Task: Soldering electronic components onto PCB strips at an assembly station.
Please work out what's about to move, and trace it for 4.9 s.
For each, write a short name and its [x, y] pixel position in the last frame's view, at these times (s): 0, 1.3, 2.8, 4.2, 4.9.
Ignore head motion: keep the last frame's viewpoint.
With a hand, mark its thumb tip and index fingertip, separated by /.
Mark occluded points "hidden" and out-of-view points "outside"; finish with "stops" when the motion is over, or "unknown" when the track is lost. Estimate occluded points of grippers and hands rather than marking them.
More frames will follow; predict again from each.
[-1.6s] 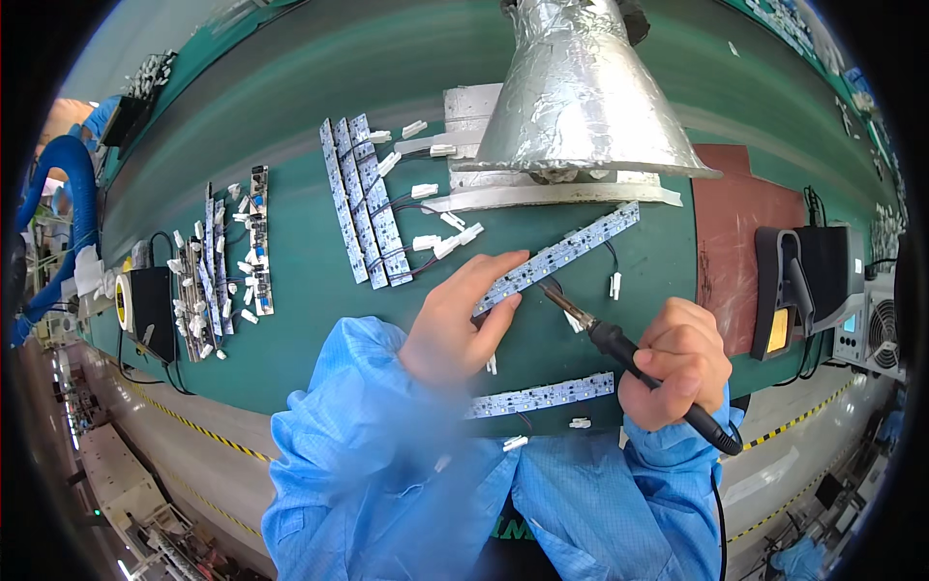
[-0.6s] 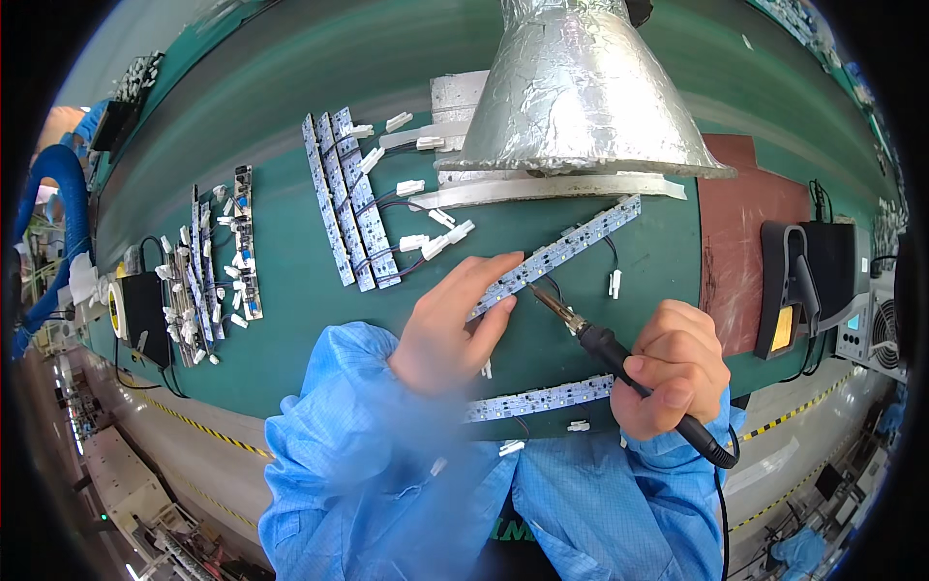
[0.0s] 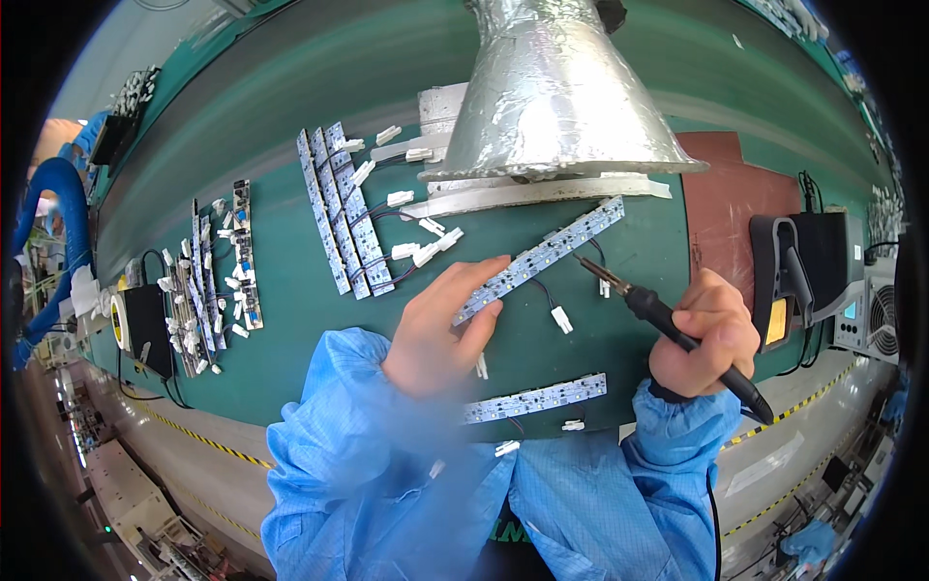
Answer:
black soldering iron: [660, 317] [704, 290] [696, 273] [725, 251] [735, 280]
white PCB strip with wire connectors: [541, 257] [540, 259] [538, 260] [309, 229] [309, 229]
white PCB strip with wire connectors: [530, 401] [530, 401] [530, 401] [530, 401] [543, 258]
left hand: [491, 307]/[501, 261] [487, 307]/[494, 263] [475, 311]/[485, 270] [366, 343]/[351, 311] [496, 302]/[502, 257]
right hand: [724, 323]/[684, 321] [773, 283]/[729, 300] [751, 252]/[711, 272] [778, 228]/[747, 255] [802, 280]/[759, 301]

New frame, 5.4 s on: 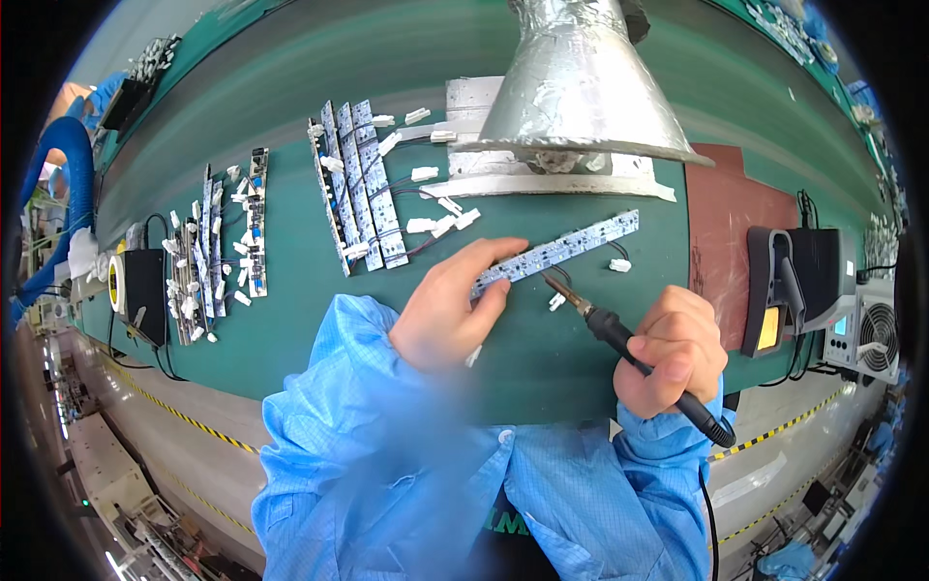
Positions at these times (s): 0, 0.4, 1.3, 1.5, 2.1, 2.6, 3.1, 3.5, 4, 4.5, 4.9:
black soldering iron: [621, 340] [602, 337] [598, 337] [598, 337] [652, 327] [657, 308] [655, 305] [670, 306] [704, 281] stops
right hand: [674, 351]/[650, 352] [637, 342]/[627, 348] [641, 355]/[625, 352] [640, 353]/[625, 351] [709, 339]/[673, 339] [705, 306]/[677, 314] [704, 303]/[675, 311] [733, 303]/[697, 312] [757, 265]/[721, 282] stops

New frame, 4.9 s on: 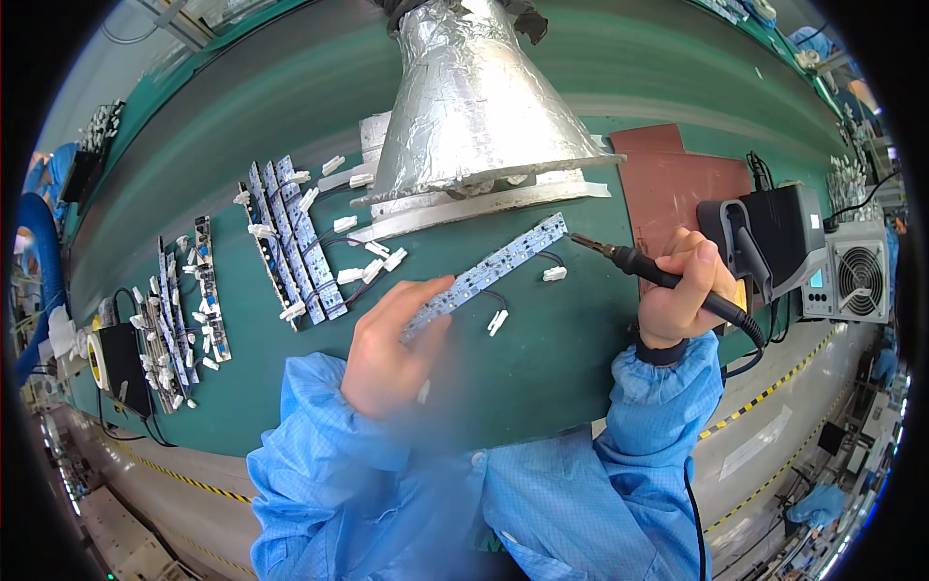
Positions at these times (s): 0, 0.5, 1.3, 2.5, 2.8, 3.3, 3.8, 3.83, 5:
black soldering iron: [649, 270] [666, 269] [679, 254] [678, 255] [680, 247] [676, 250] [687, 253] [686, 252] [654, 355]
white PCB strip with wire connectors: [483, 273] [484, 273] [239, 261] hidden hidden hidden hidden hidden hidden
white PCB strip with wire connectors: [211, 289] [211, 289] [211, 289] [207, 275] [206, 272] [295, 339] [415, 346] [411, 348] [553, 457]
left hand: [443, 322]/[446, 282] [443, 323]/[445, 282] [248, 315]/[235, 293] [280, 141]/[247, 119] [230, 307]/[211, 286] [238, 387]/[236, 359] [383, 379]/[370, 346] [383, 382]/[371, 350] [500, 467]/[540, 419]
right hand: [704, 246]/[667, 267] [727, 247]/[687, 269] [732, 229]/[702, 253] [728, 229]/[702, 258] [732, 224]/[707, 249] [723, 221]/[702, 252] [748, 229]/[705, 240] [753, 230]/[705, 235] [719, 383]/[684, 361]

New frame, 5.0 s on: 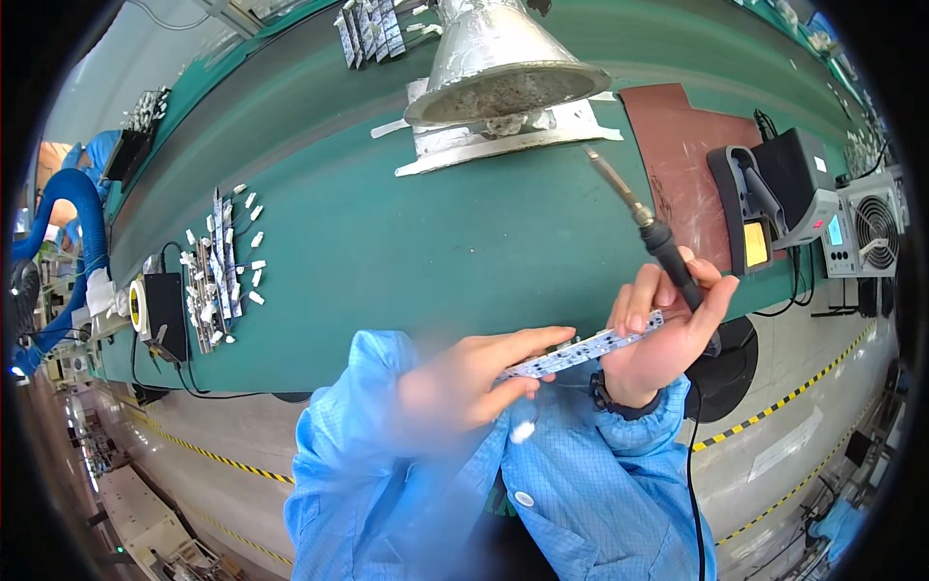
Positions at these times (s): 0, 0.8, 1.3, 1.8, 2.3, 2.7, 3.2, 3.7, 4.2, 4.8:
black soldering iron: [669, 259] [664, 264] [707, 236] [544, 251] [538, 249] [538, 249] [539, 248] [603, 215] [596, 210] [593, 210]
white PCB strip with wire connectors: [578, 353] [586, 344] [516, 240] [506, 201] stops
left hand: [528, 384]/[567, 328] [575, 360]/[602, 307] [472, 278]/[487, 251] [470, 241]/[480, 208] stops
right hand: [737, 291]/[697, 259] [724, 291]/[688, 262] [769, 291]/[720, 256] [612, 259]/[582, 262] [606, 264]/[573, 264] unknown

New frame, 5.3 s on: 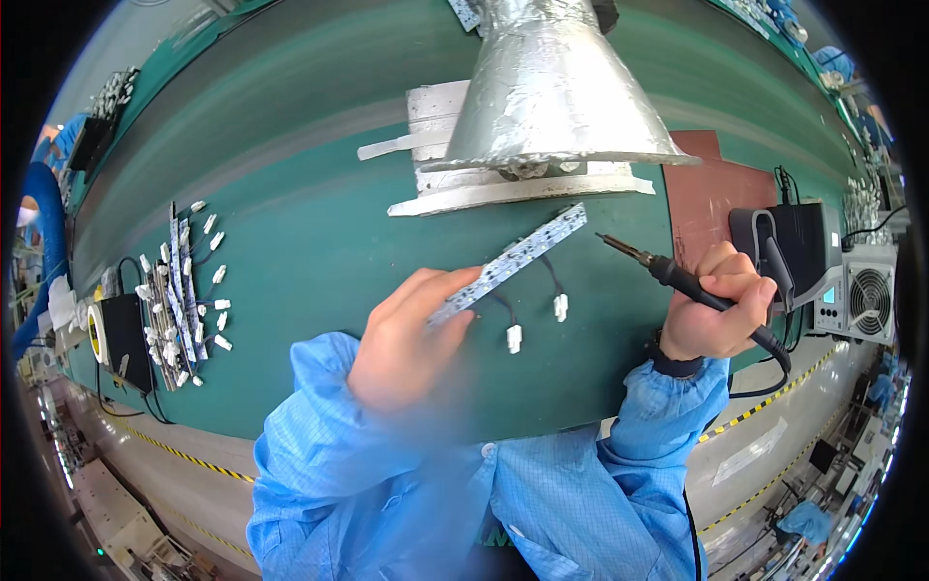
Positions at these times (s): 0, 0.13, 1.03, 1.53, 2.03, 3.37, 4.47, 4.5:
black soldering iron: [687, 283] [676, 280] [665, 272] [664, 271] [712, 248] [687, 242] stops
white PCB strip with wire connectors: [505, 266] [498, 264] [499, 263] [501, 262] [464, 267] [343, 194] stops
bundle of PCB strips with white connectors: [163, 325] [163, 325] [163, 325] [163, 325] [163, 325] [163, 325] [168, 310] [170, 308]
left hand: [467, 316]/[477, 272] [455, 316]/[463, 271] [450, 316]/[461, 271] [449, 315]/[462, 272] [413, 331]/[419, 283] [188, 362]/[140, 355] [169, 330]/[139, 321] [172, 331]/[141, 321]
right hand: [766, 286]/[713, 295] [758, 281]/[706, 291] [743, 272]/[688, 279] [741, 268]/[687, 280] [792, 261]/[723, 235] [719, 215]/[699, 239] [717, 206]/[704, 240] [717, 206]/[704, 240]

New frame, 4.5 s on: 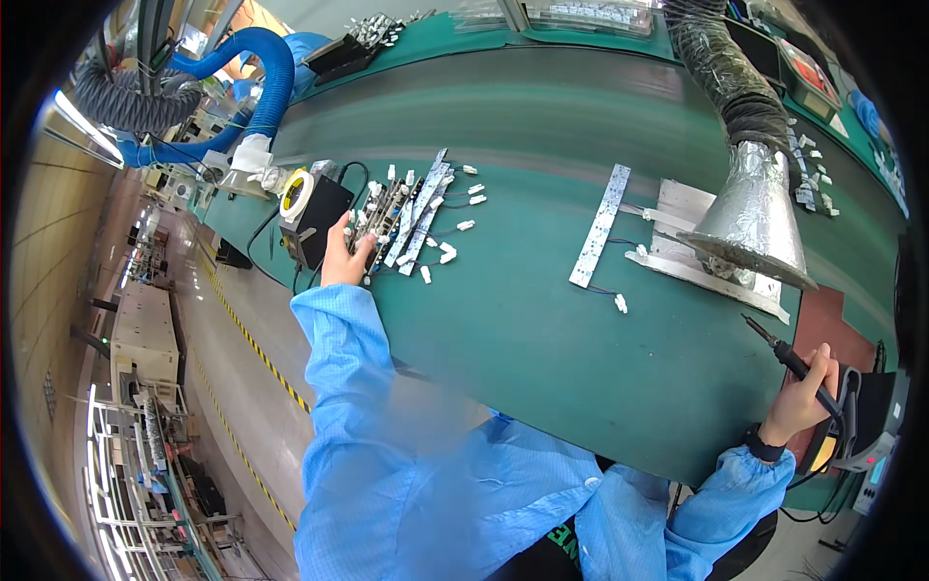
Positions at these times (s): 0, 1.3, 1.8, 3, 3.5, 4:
black soldering iron: [798, 366] [796, 366] [801, 367] [812, 379] [712, 397] [705, 396]
bundle of PCB strips with white connectors: [379, 222] [339, 209] [615, 387] [657, 402] stops
left hand: [371, 240]/[347, 214] [354, 232]/[335, 216] [577, 401]/[603, 358] [642, 344]/[650, 319] [643, 352]/[662, 323] unknown
right hand: [823, 345]/[807, 370] [822, 346]/[806, 365] [830, 349]/[814, 364] [843, 374]/[822, 392] [738, 400]/[730, 417] [726, 395]/[725, 410]

